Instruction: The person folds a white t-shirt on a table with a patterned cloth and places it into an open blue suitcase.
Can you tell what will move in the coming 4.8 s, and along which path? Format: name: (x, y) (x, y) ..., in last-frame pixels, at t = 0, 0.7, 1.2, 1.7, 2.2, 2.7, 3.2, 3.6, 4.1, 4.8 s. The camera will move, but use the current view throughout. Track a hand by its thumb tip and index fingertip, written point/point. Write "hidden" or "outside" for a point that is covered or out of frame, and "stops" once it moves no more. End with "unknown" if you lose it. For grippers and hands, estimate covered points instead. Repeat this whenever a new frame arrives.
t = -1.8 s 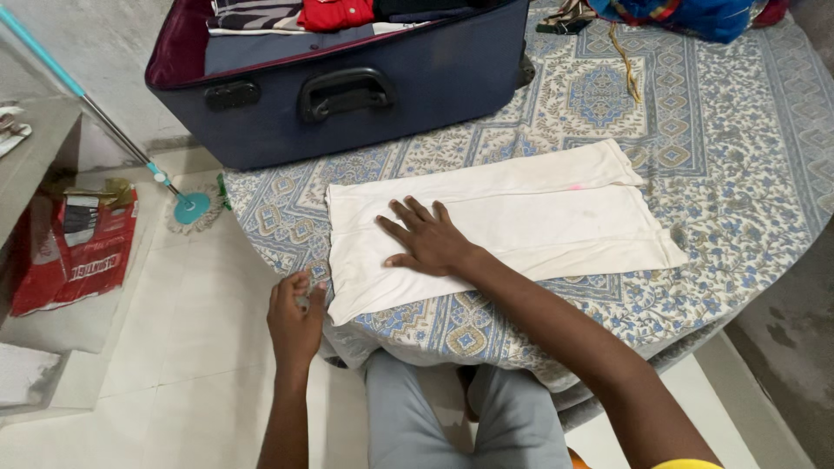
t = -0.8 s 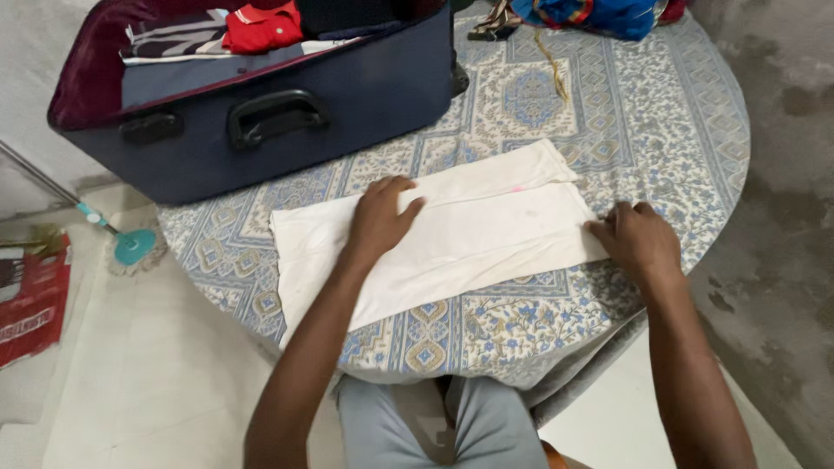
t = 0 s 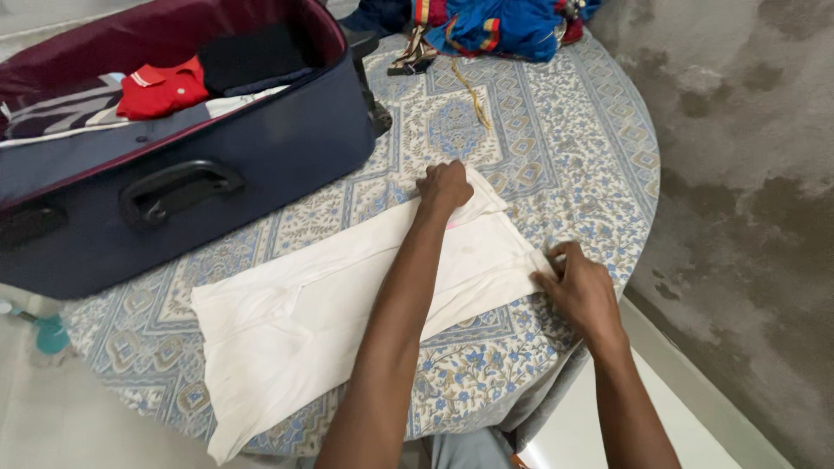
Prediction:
white printed t-shirt: (365, 297) (383, 297) (325, 301) (321, 305) (323, 309) (325, 313) (311, 313) (300, 324) (266, 335) (250, 359)
left hand: (462, 185)/(457, 171) (435, 172)/(444, 164) (332, 213)/(341, 202) (331, 208)/(334, 215) (327, 241)/(314, 212) (334, 247)/(305, 215) (393, 213)/(381, 214) (278, 198)/(284, 205) (193, 303)/(200, 302) (269, 456)/(225, 409)
right hand: (532, 272)/(554, 256) (509, 268)/(506, 250) (368, 341)/(354, 327) (351, 349)/(347, 333) (346, 350)/(346, 334) (416, 315)/(452, 318) (431, 317)/(443, 311) (344, 335)/(346, 315) (245, 445)/(234, 425) (315, 339)/(301, 309)

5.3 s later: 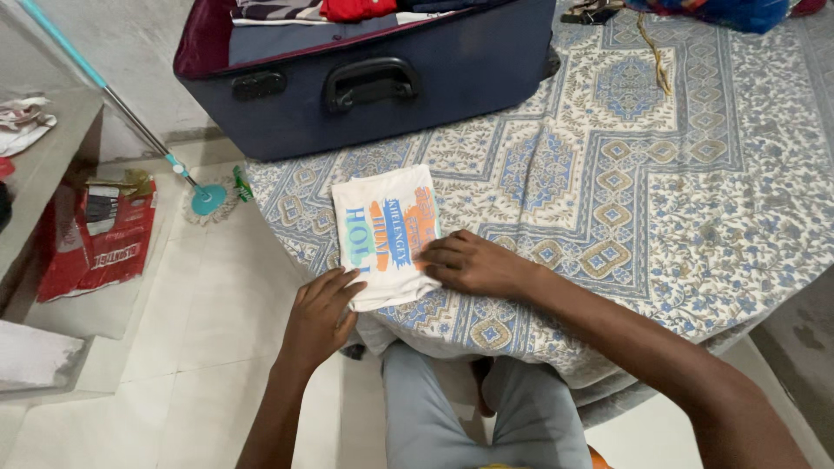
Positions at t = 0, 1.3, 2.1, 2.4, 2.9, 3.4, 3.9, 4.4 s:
white printed t-shirt: (386, 237) (462, 260) (456, 253) (452, 243) (446, 248) (445, 245) (450, 247) (456, 196)
left hand: (352, 312)/(362, 282) (438, 308)/(409, 296) (403, 291)/(392, 281) (408, 292)/(388, 263) (397, 290)/(367, 265) (400, 284)/(382, 294) (421, 278)/(390, 270) (390, 211)/(377, 211)
right hand: (441, 284)/(422, 265) (454, 188)/(450, 167) (433, 188)/(441, 185) (431, 149)/(438, 146) (430, 170)/(430, 157) (422, 163)/(429, 161) (439, 199)/(460, 180) (529, 107)/(523, 126)

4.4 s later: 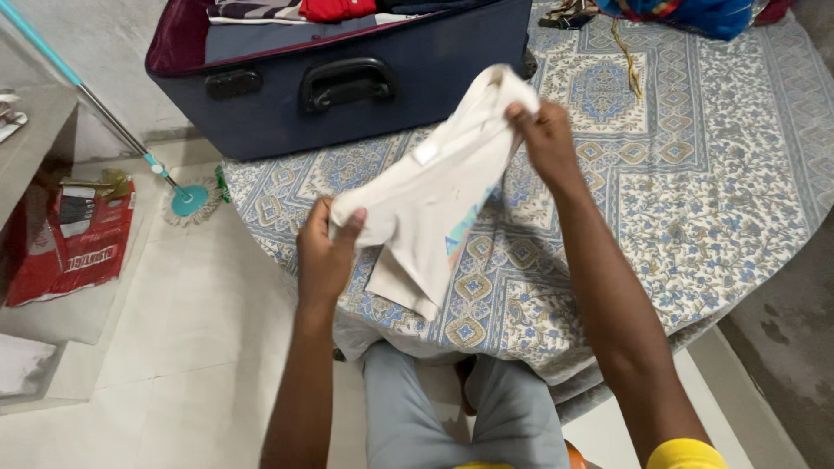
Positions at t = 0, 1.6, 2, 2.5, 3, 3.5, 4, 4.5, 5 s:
white printed t-shirt: (437, 195) (442, 211) (445, 201) (459, 125) (429, 42) (476, 221) (475, 221) (485, 244) (474, 242)
left hand: (369, 210)/(357, 210) (387, 143)/(379, 146) (358, 98)/(348, 101) (340, 61)/(320, 21) outside (341, 321)/(334, 294) (362, 334)/(366, 311) (345, 194)/(338, 183) (347, 154)/(349, 147)
right hand: (507, 108)/(502, 127) (535, 200)/(533, 182) (571, 217)/(561, 192) (665, 57)/(677, 57) outside/(652, 18) (642, 248)/(618, 217) (619, 285)/(621, 271) (593, 169)/(591, 164) (573, 116)/(586, 104)

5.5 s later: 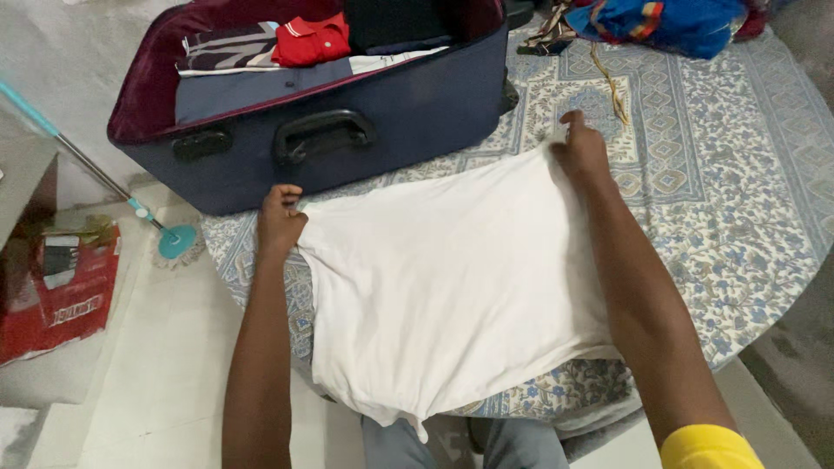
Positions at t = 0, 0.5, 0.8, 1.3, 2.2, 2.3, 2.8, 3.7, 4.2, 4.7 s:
white printed t-shirt: (456, 276) (470, 275) (470, 275) (472, 277) (476, 270) (472, 269) (466, 279) (470, 285) (466, 280) (454, 274)
left hand: (305, 215)/(295, 191) (348, 281)/(340, 276) (460, 427)/(448, 392) (446, 393)/(449, 389) (435, 380)/(425, 362) (436, 390)/(424, 370) (327, 438)/(316, 414) (315, 387)/(320, 364) (326, 215)/(295, 208) (313, 187)/(297, 184)
right hand: (556, 142)/(568, 117) (562, 196)/(561, 181) (553, 371)/(547, 337) (479, 403)/(479, 376) (523, 352)/(505, 329) (550, 339)/(530, 314) (664, 316)/(661, 300) (684, 288)/(673, 273) (562, 152)/(572, 129) (553, 132)/(569, 115)

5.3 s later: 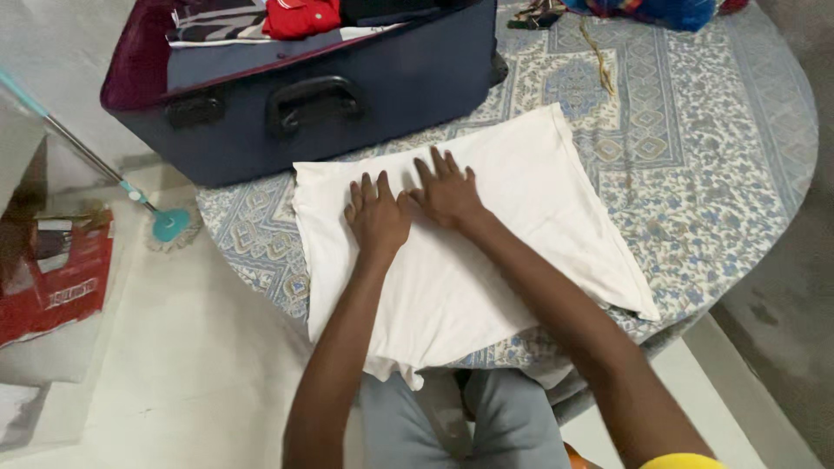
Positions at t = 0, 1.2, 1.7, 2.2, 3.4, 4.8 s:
white printed t-shirt: (459, 248) (447, 246) (446, 250) (454, 245) (458, 250) (448, 217)
left hand: (400, 199)/(377, 178) (328, 306)/(308, 319) (330, 344)/(284, 335) (418, 379)/(400, 353) (325, 393)/(325, 364) (308, 315)/(297, 312)
right hand: (417, 189)/(428, 156) (514, 172)/(531, 145) (506, 227)/(503, 202) (494, 343)/(491, 330) (676, 281)/(655, 261) (589, 225)/(619, 234)

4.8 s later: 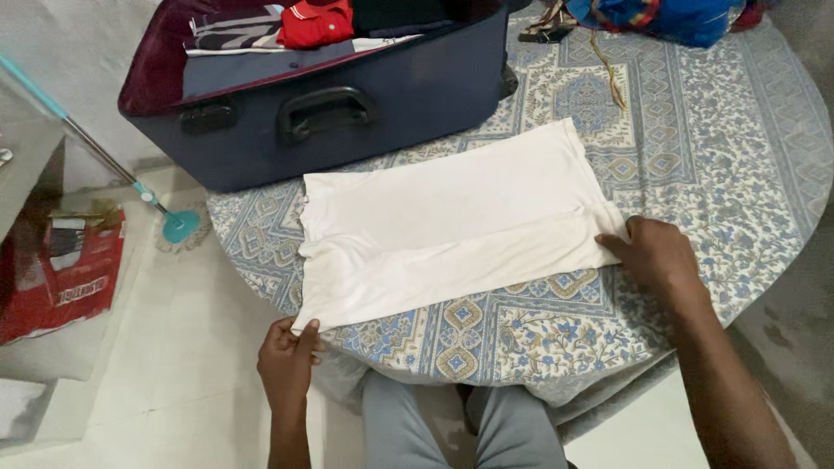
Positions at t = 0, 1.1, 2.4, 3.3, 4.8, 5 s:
white printed t-shirt: (456, 228) (450, 226) (467, 229) (459, 229) (459, 237) (459, 245)
left hand: (313, 326)/(301, 322) (377, 299)/(352, 259) (350, 240)/(333, 230) (313, 281)/(309, 282) (328, 197)/(310, 186) (307, 232)/(299, 224)
right hand: (600, 239)/(630, 249) (563, 263)/(561, 216) (355, 254)/(363, 233) (400, 281)/(397, 268) (564, 144)/(569, 131) (588, 171)/(586, 155)

